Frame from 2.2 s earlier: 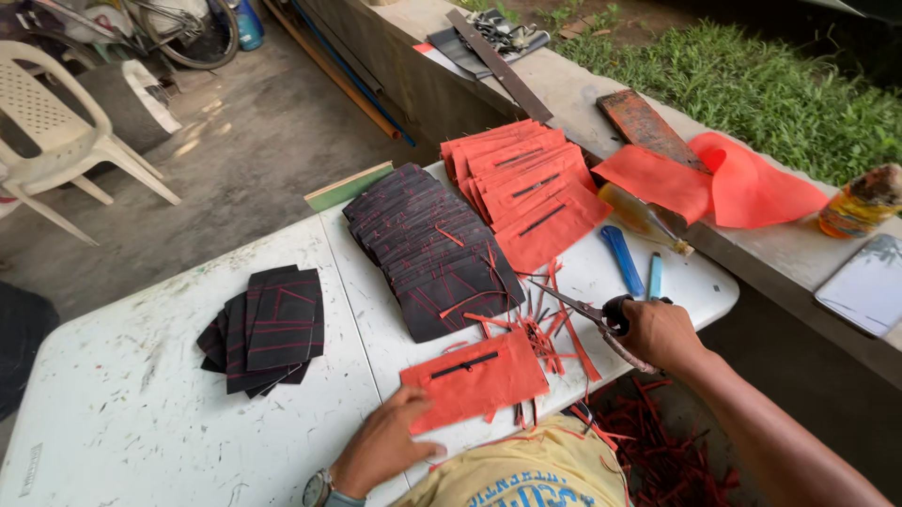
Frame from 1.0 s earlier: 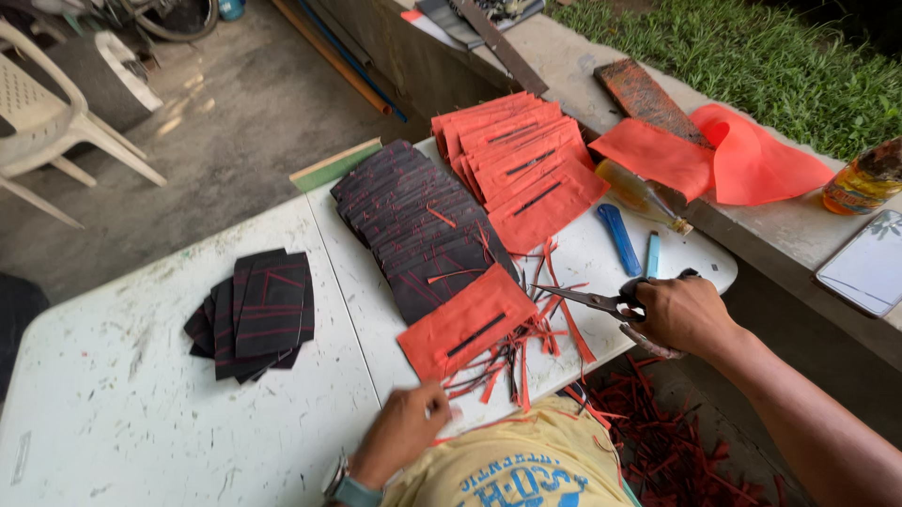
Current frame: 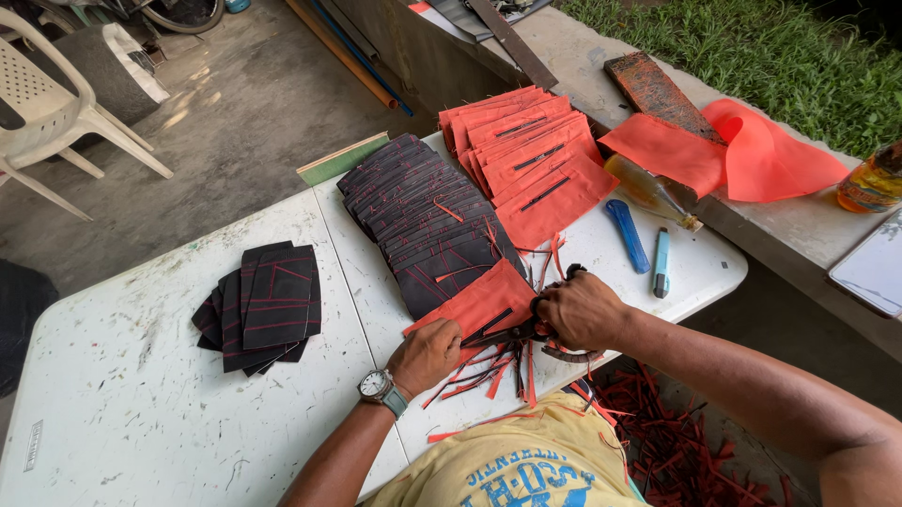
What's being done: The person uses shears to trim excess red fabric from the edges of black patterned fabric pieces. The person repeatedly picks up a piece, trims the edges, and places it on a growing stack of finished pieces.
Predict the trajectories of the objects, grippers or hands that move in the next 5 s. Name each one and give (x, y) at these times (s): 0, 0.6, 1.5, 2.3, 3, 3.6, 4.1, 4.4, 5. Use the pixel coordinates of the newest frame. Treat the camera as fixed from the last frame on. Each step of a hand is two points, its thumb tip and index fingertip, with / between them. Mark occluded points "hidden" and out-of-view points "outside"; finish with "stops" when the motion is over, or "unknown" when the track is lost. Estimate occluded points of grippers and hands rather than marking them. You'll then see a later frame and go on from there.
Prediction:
large metal shears: (527, 331) (521, 336) (518, 329) (516, 329) (604, 287) (547, 258) (477, 323) stops
black patterned fabric piece with red backing: (476, 310) (468, 317) (467, 314) (466, 311) (477, 283) (359, 286) (349, 293) (347, 295) (361, 313)
left hand: (455, 338)/(452, 337) (444, 367)/(440, 364) (443, 363)/(435, 362) (448, 359)/(439, 358) (446, 319)/(445, 308) (438, 293)/(428, 271) (424, 275)/(416, 249) (426, 277)/(413, 250) (435, 296)/(441, 285)
right hand: (548, 320)/(559, 315) (548, 340)/(540, 309) (540, 318)/(531, 304) (541, 324)/(532, 309) (586, 307)/(599, 307) (531, 303)/(520, 310) (467, 349)/(469, 338) (470, 346)/(475, 348) (462, 337)/(470, 339)

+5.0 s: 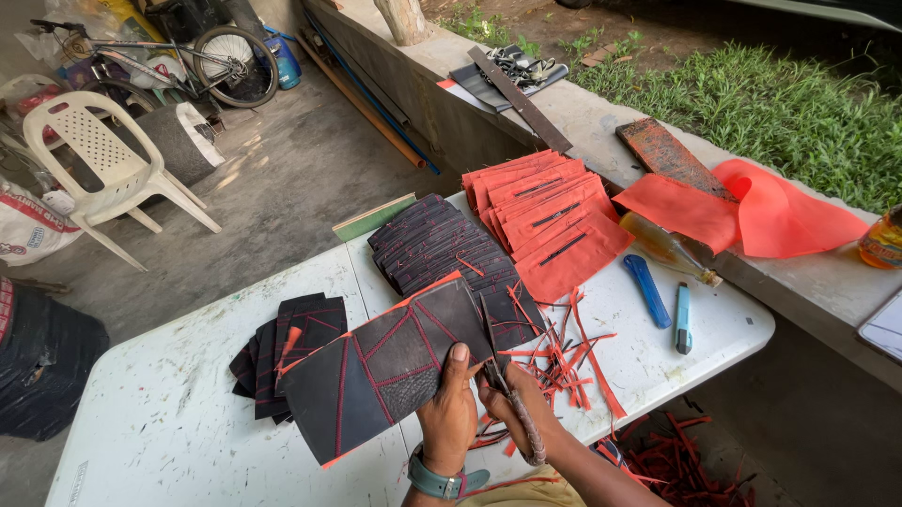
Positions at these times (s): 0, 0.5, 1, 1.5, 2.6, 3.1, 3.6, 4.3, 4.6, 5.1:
black patterned fabric piece with red backing: (386, 366) (401, 383) (390, 372) (354, 307) (393, 308) (412, 319) (423, 335) (435, 371) (441, 383) (455, 402)
left hand: (455, 351)/(461, 340) (471, 372)/(472, 355) (456, 370)/(446, 342) (391, 354)/(385, 309) (419, 352)/(422, 319) (433, 363)/(438, 332) (446, 378)/(452, 353) (430, 365)/(437, 350) (438, 371)/(440, 347) (453, 387)/(456, 377)
right hand: (483, 392)/(490, 394) (489, 393)/(489, 382) (487, 387)/(500, 412) (480, 425)/(475, 407) (505, 434)/(504, 437) (496, 414)/(502, 421) (503, 414)/(499, 414) (495, 417)/(481, 398) (478, 419)/(469, 405) (485, 413)/(481, 406)

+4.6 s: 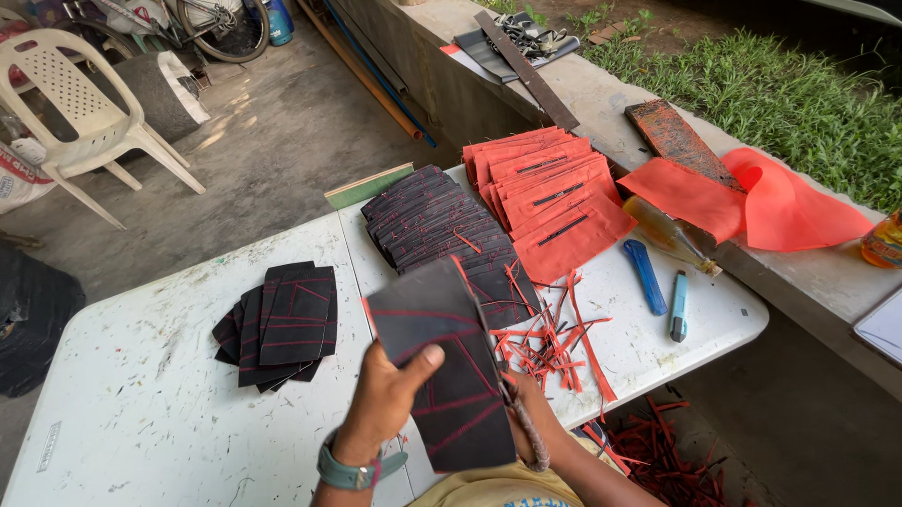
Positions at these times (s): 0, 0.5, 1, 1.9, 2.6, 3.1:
large metal shears: (505, 373) (508, 373) (507, 368) (544, 298) (486, 353) (490, 361)
black patterned fabric piece with red backing: (441, 363) (455, 382) (456, 399) (393, 375) (364, 339) (371, 328)
left hand: (439, 351)/(441, 326) (453, 368)/(456, 357) (451, 383)/(461, 365) (472, 359)/(467, 335) (433, 316)/(432, 289) (441, 314)/(439, 294)
right hand: (474, 401)/(465, 386) (481, 395)/(477, 387) (487, 386)/(492, 395) (497, 343)/(495, 331) (473, 388)/(478, 381) (472, 384)/(485, 400)

